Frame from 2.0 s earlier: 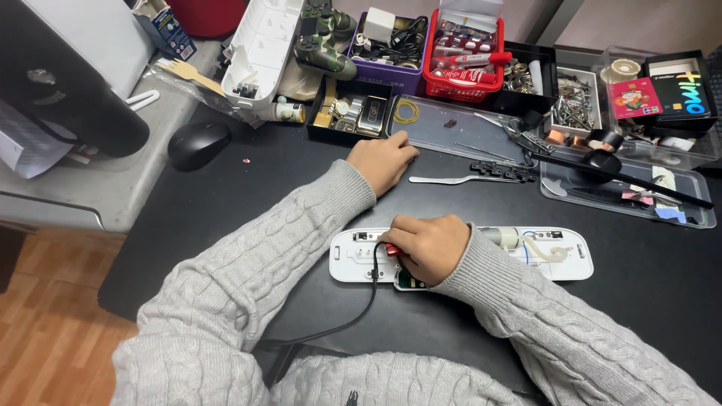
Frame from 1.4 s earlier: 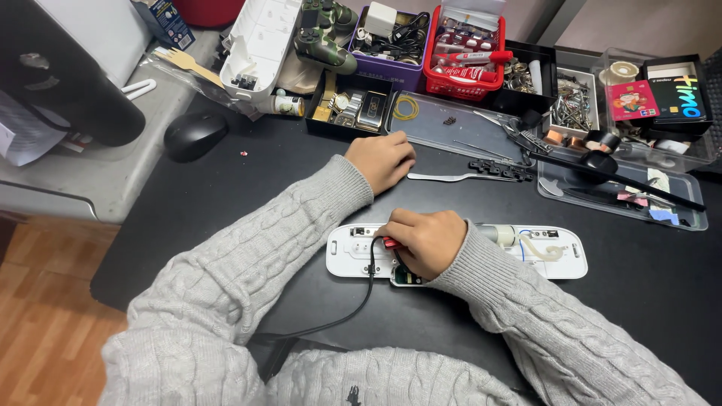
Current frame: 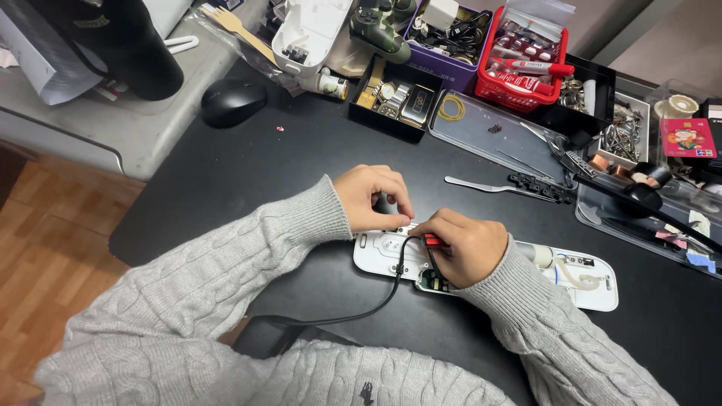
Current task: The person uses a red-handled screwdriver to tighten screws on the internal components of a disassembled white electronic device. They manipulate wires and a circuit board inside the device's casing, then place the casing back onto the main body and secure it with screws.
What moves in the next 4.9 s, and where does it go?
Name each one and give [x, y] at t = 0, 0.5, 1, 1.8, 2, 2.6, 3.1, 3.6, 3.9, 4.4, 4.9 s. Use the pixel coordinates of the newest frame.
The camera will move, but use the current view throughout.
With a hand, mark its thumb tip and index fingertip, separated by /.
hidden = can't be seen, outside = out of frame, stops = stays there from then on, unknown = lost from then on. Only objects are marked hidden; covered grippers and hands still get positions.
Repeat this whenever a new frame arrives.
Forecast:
red-handled screwdriver: [433, 240] [434, 240] [438, 241] [439, 241] [441, 241] [438, 240] [436, 239] [434, 239] [432, 239] [466, 218] [456, 188]
left hand: [408, 219]/[408, 215] [402, 222]/[405, 218] [404, 222]/[408, 219] [408, 223]/[411, 219] [411, 220]/[414, 216] [410, 221]/[406, 221] [410, 223]/[405, 227] [406, 229]/[404, 231] [409, 232]/[403, 230] [409, 234]/[403, 230] [404, 232]/[403, 221]
right hand: [430, 241]/[419, 236] [430, 240]/[418, 236] [431, 240]/[420, 230] [433, 236]/[422, 229] [432, 236]/[422, 228] [433, 239]/[422, 231] [431, 239]/[421, 233] [428, 240]/[421, 232] [426, 240]/[421, 232] [453, 223]/[440, 212] [445, 201]/[450, 166]

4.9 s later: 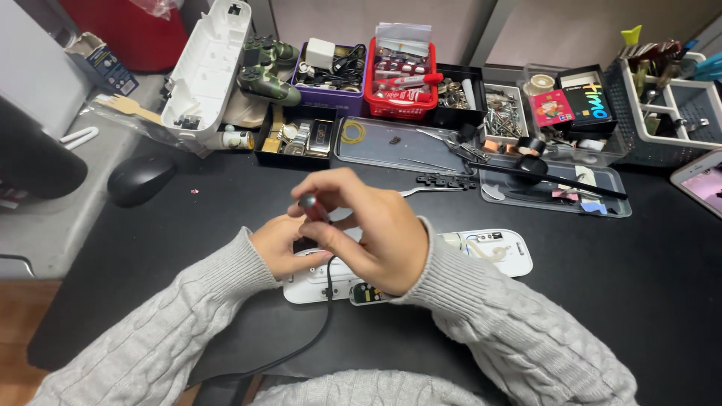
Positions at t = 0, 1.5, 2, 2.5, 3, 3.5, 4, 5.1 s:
red-handled screwdriver: [316, 211] [358, 218] [358, 221] [357, 222] [356, 225] [350, 226] [343, 230] [343, 231]
right hand: [310, 224]/[303, 194] [349, 229]/[344, 204] [349, 232]/[345, 206] [347, 233]/[344, 208] [346, 234]/[343, 209] [349, 232]/[331, 200] [341, 237]/[323, 209] [340, 239]/[323, 210]

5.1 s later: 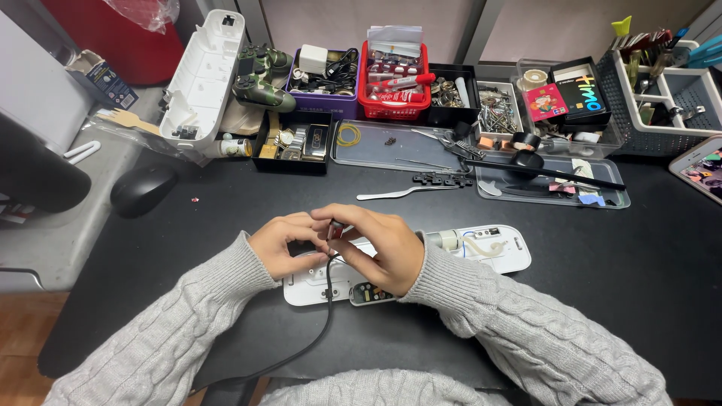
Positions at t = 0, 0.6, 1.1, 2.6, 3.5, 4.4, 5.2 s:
right hand: [332, 239]/[314, 211] [330, 243]/[315, 226] [341, 235]/[316, 212] [328, 242]/[317, 231] [346, 239]/[314, 215] [333, 237]/[315, 205] [329, 243]/[316, 214]

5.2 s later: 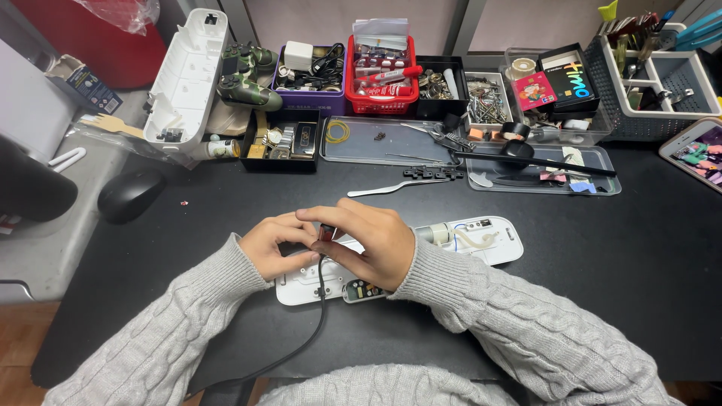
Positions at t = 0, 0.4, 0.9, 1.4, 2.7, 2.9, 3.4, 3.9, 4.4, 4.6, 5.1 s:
right hand: [317, 242]/[302, 213] [320, 239]/[302, 216] [329, 230]/[303, 195] [321, 236]/[302, 205] [332, 234]/[303, 202] [331, 233]/[305, 197] [325, 234]/[305, 199] [317, 238]/[303, 205] [316, 240]/[305, 212] [316, 241]/[306, 210] [315, 242]/[306, 221]

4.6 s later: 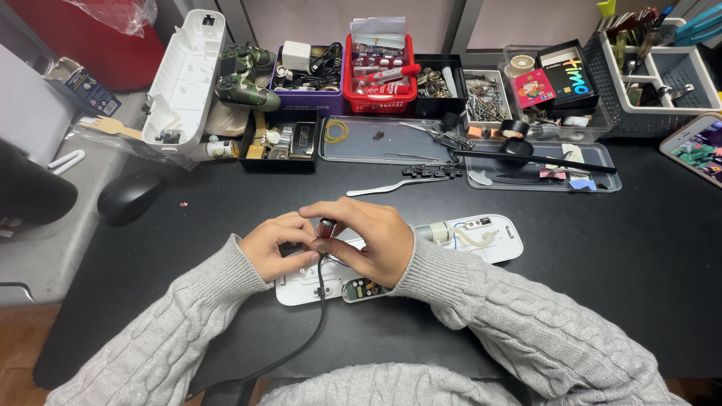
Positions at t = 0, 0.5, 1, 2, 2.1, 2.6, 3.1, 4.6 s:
right hand: [314, 240]/[304, 210] [314, 242]/[304, 221] [327, 233]/[301, 204] [317, 239]/[307, 208] [319, 240]/[309, 211] [339, 234]/[323, 196] [326, 235]/[316, 198] [323, 239]/[317, 215]

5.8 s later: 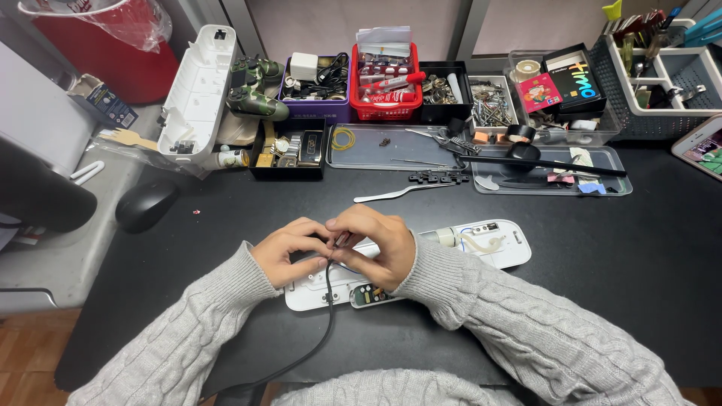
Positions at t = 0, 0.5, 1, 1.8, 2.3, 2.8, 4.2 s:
left hand: [326, 259]/[334, 258] [326, 260]/[330, 260] [328, 260]/[333, 259] [327, 260]/[332, 261] [327, 260]/[330, 260] [327, 260]/[331, 260] [310, 249]/[323, 259]
right hand: [334, 250]/[326, 226] [332, 247]/[326, 220] [339, 246]/[328, 220] [331, 252]/[328, 224] [335, 246]/[328, 211] [330, 247]/[328, 218] [336, 240]/[308, 216]

